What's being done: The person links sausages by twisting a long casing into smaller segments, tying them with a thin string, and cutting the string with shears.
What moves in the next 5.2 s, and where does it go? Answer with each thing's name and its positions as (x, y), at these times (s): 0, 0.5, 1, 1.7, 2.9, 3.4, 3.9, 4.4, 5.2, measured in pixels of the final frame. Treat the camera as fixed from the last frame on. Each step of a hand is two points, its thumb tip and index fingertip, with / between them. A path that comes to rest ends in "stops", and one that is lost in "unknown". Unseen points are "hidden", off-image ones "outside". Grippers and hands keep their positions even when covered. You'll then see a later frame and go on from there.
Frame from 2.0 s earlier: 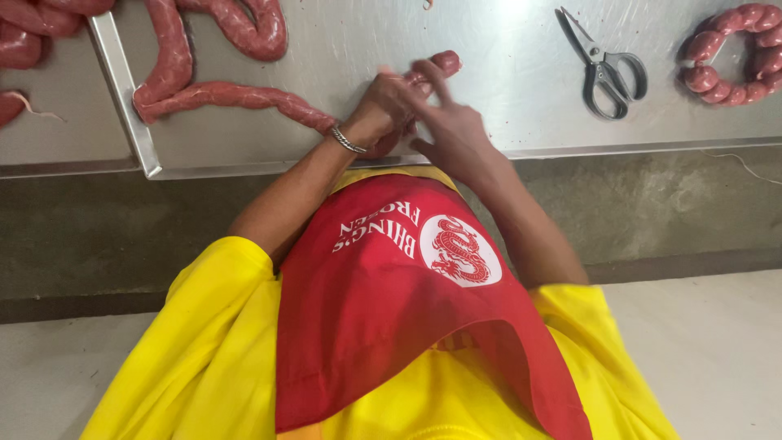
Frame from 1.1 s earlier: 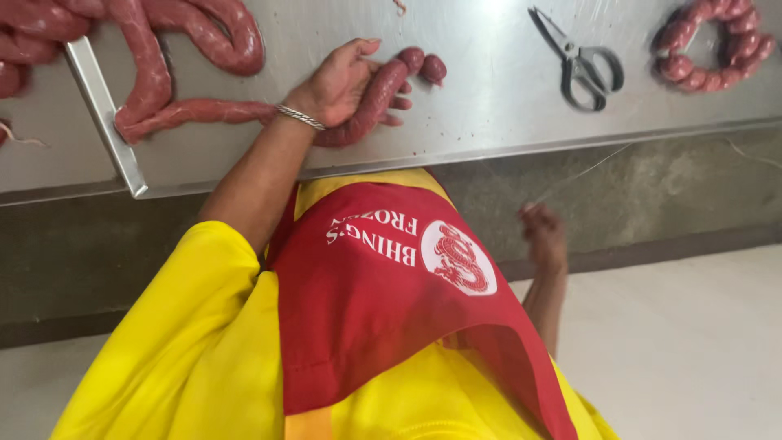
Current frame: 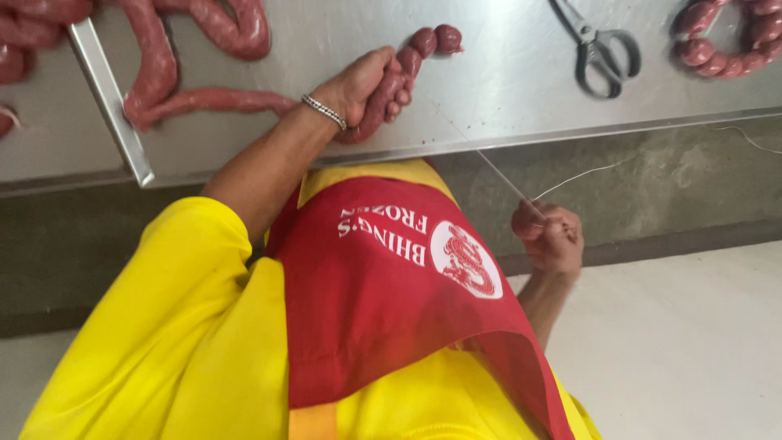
long red sausage casing: (208, 99) (230, 102) (221, 97) (191, 127) (182, 118) (212, 121) (211, 119) (210, 114) (236, 110)
chain of tied sausage links: (426, 42) (439, 44) (437, 44) (445, 54) (419, 27) (413, 54) (426, 33) (427, 30) (428, 40)
thin white string: (513, 187) (551, 175) (600, 161) (635, 170) (461, 198) (576, 146) (589, 170) (471, 213) hidden
left hand: (397, 65)/(404, 85) (412, 99)/(402, 65) (403, 77)/(403, 103) (402, 119)/(403, 73) (366, 63)/(375, 86) (383, 112)/(376, 119) (380, 87)/(374, 122) (359, 86)/(358, 96) (381, 98)/(383, 111)
right hand: (519, 221)/(516, 223) (541, 96)/(552, 55) (635, 185)/(639, 157) (580, 179)/(565, 179) (491, 218)/(490, 221) (425, 77)/(416, 51) (684, 201)/(686, 212) (496, 231)/(496, 235) (462, 145)/(451, 125)

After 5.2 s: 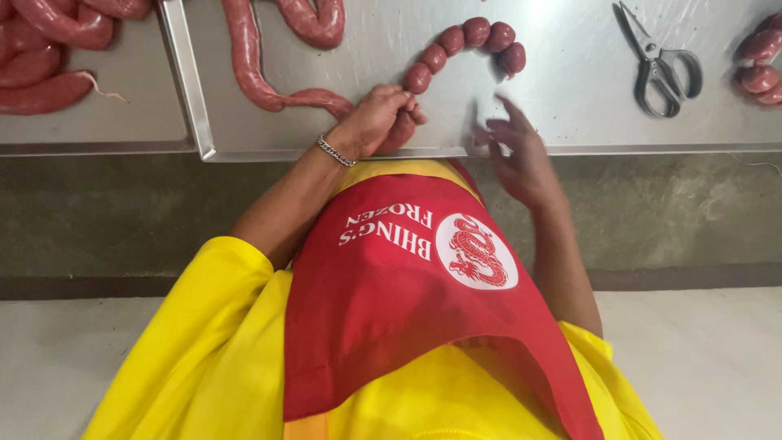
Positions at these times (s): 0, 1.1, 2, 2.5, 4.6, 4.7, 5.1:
long red sausage casing: (266, 100) (261, 103) (245, 102) (256, 100) (325, 74) (319, 60) (335, 93)
chain of tied sausage links: (462, 37) (464, 37) (447, 5) (459, 25) outside outside outside
thin white string: hidden (606, 140) (571, 219) hidden hidden hidden (420, 125)
left hand: (410, 94)/(411, 108) (418, 103)/(413, 125) (409, 74)/(408, 98) (408, 101)/(414, 115) (467, 104)/(449, 88) (451, 104)/(434, 74) (290, 89)/(272, 62)
right hand: (489, 146)/(479, 125) (490, 60)/(501, 35) (519, 240)/(517, 230) (633, 150)/(633, 146) (593, 3)/outside (607, 43)/(633, 7) (619, 64)/(657, 31)

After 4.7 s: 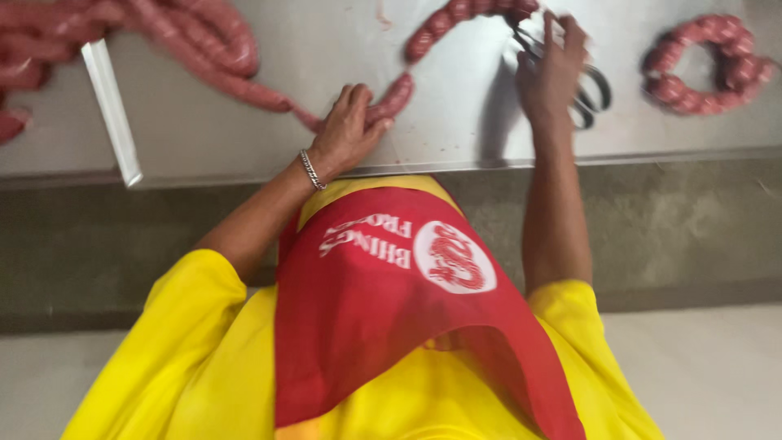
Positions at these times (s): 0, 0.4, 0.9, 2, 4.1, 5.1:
long red sausage casing: (257, 94) (281, 125) (254, 151) (165, 117) (140, 168) (138, 172)
chain of tied sausage links: (464, 9) (413, 1) (417, 4) hidden (459, 17) (426, 26)
thin white string: hidden (365, 147) hidden hidden (391, 84) (536, 203)
left hand: (387, 123)/(368, 98) (236, 125)/(216, 102) (261, 170)/(240, 138) (239, 143)/(224, 135) (357, 99)/(358, 109) (312, 67)/(333, 89)
right hand: (523, 57)/(536, 24) (538, 74)/(562, 42) (351, 101)/(334, 88) (244, 133)/(253, 124) (420, 52)/(414, 35) (489, 221)/(487, 229)

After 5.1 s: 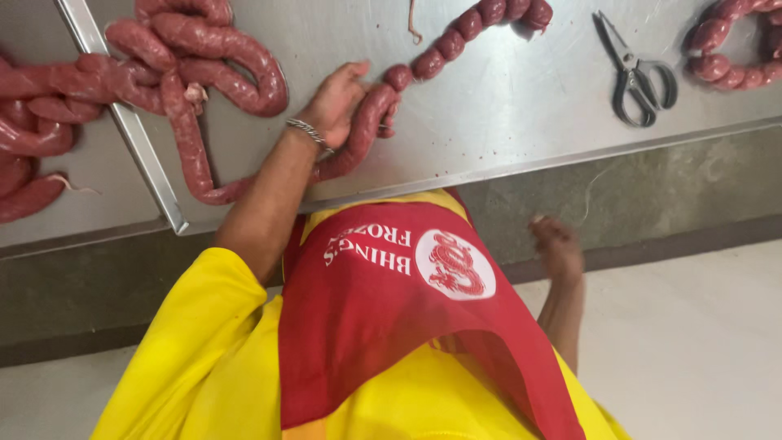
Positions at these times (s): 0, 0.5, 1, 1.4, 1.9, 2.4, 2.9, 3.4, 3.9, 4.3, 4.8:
long red sausage casing: (210, 194) (219, 189) (224, 191) (223, 196) (235, 183) (233, 183) (222, 175) (237, 171) (234, 170) (234, 163) (240, 166)
chain of tied sausage links: (474, 21) (462, 27) (452, 35) (443, 44) (446, 38) (432, 42) (431, 37) (428, 43) (426, 42) (432, 42) (401, 68)
thin white string: (589, 196) (572, 147) (575, 145) (577, 148) (581, 153) (585, 157) (543, 180) (552, 175) (562, 169) (587, 195) (582, 180)
left hand: (368, 77)/(388, 97) (378, 107)/(383, 115) (372, 104)/(377, 124) (346, 91)/(370, 109) (363, 105)/(368, 122) (362, 100)/(367, 124) (331, 106)/(358, 109) (358, 110)/(363, 122) (354, 105)/(363, 123) (326, 92)/(352, 109) (350, 137)/(350, 148)
right hand: (537, 215)/(535, 224) (394, 103)/(383, 68) (565, 215)/(557, 210) (521, 222)/(521, 229) (393, 88)/(388, 71) (590, 196)/(578, 196) (578, 187)/(573, 194) (374, 138)/(340, 107) (554, 211)/(546, 212) (547, 225)/(545, 228) (417, 79)/(421, 55)

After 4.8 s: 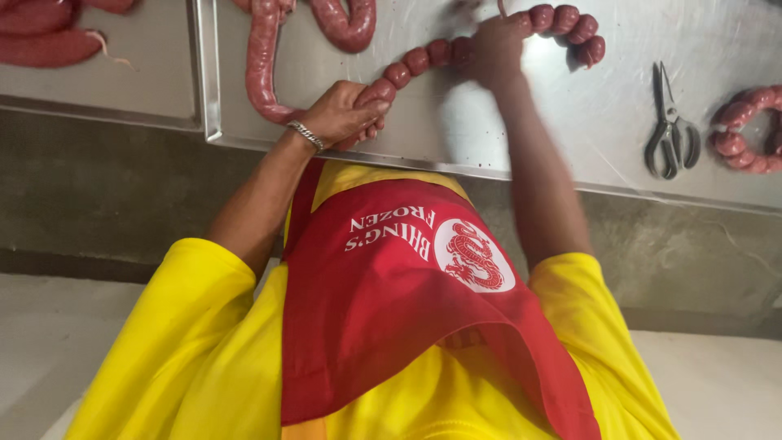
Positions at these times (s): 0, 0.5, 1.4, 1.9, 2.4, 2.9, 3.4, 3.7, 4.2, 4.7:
long red sausage casing: (263, 95) (257, 84) (265, 82) (286, 80) (277, 61) (275, 67) (297, 63) (288, 69) (285, 66) (306, 62)
chain of tied sausage links: (464, 50) (474, 27) (486, 31) (474, 37) (442, 23) (464, 35) (482, 39) (470, 33) (467, 40) (481, 33)
thin white string: (586, 214) (602, 189) (471, 141) (407, 118) (499, 198) (717, 200) (622, 179) (628, 178) (538, 198) (595, 175)
left hand: (389, 103)/(383, 114) (391, 82)/(387, 115) (378, 114)/(371, 106) (382, 89)/(377, 123) (353, 84)/(350, 95) (363, 109)/(368, 127) (365, 98)/(369, 113) (362, 82)/(361, 94) (359, 84)/(363, 99) (390, 106)/(387, 125)
right hand: (460, 69)/(472, 46) (654, 199)/(652, 194) (593, 84)/(622, 46) (480, 154)/(475, 142) (522, 247)/(518, 256) (599, 109)/(627, 78) (463, 149)/(462, 124) (563, 197)/(554, 204) (584, 213)/(574, 221) (427, 79)/(434, 52)

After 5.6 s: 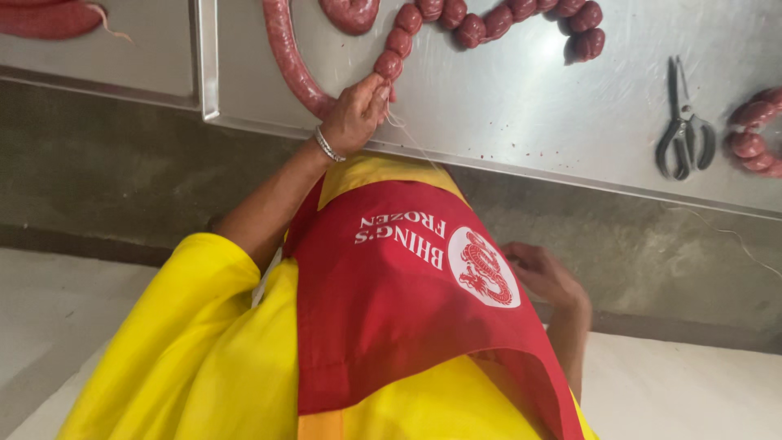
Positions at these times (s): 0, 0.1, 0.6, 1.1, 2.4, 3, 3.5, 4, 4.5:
long red sausage casing: (291, 67) (293, 59) (287, 50) (297, 39) (318, 61) (302, 40) (293, 47) (296, 39) (356, 28)
chain of tied sausage links: (470, 31) (475, 29) (478, 44) (483, 46) (499, 45) (494, 41) (660, 74) (696, 107) (725, 133)
thin white string: (415, 144) (467, 192) (493, 171) (441, 137) (440, 150) (438, 148) (435, 153) (432, 147) (449, 139)
black-handled scissors: (684, 123) (684, 123) (684, 123) (647, 135) (551, 144) (607, 145) stops
left hand: (386, 84)/(387, 97) (382, 75)/(385, 93) (388, 90)/(397, 87) (367, 78)/(376, 82) (385, 104)/(394, 115) (397, 119)/(396, 126) (391, 115)/(392, 122) (386, 109)/(393, 119) (426, 107)/(434, 116)
right hand: (517, 268)/(510, 259) (551, 285)/(544, 281) (646, 206)/(649, 218) (623, 152)/(631, 143) (544, 164)/(559, 154) (501, 50)/(494, 12) (655, 68)/(655, 55) unknown

